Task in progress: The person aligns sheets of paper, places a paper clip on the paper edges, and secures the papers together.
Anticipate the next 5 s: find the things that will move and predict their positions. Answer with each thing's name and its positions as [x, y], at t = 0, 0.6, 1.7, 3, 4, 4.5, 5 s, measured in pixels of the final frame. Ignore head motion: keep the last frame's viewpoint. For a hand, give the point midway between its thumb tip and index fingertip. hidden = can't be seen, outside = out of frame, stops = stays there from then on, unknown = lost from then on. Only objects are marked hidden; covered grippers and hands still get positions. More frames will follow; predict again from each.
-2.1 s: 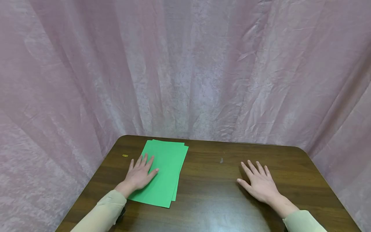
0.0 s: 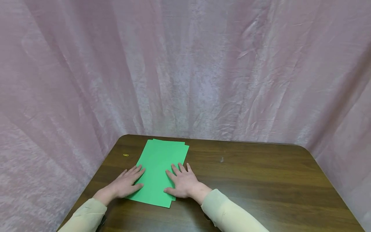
stack of green paper sheets: [159, 171] [160, 171] [169, 172] [185, 175] [201, 178] [209, 179] [213, 180]
right hand: [163, 178] [165, 179] [172, 181] [190, 185] [208, 188] [216, 189] [221, 189]

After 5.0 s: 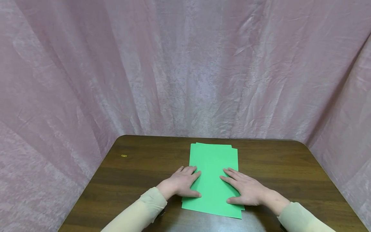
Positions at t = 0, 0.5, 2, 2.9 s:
left hand: [199, 182] [203, 182] [182, 161] [183, 167]

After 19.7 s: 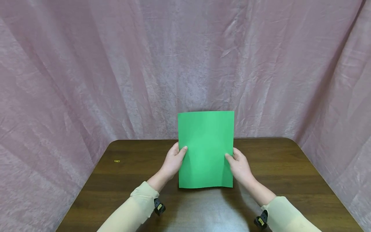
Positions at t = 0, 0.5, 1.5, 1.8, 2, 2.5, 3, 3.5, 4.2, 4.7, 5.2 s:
stack of green paper sheets: [206, 150] [205, 160] [205, 165] [204, 166] [205, 166] [206, 166] [206, 166] [206, 166] [205, 163] stops
left hand: [186, 144] [185, 152] [185, 157] [185, 158] [185, 158] [187, 159] [187, 158] [183, 158] [182, 156] [178, 153] [159, 156]
right hand: [223, 151] [223, 159] [221, 163] [221, 161] [221, 161] [221, 161] [221, 161] [220, 161] [219, 159] stops

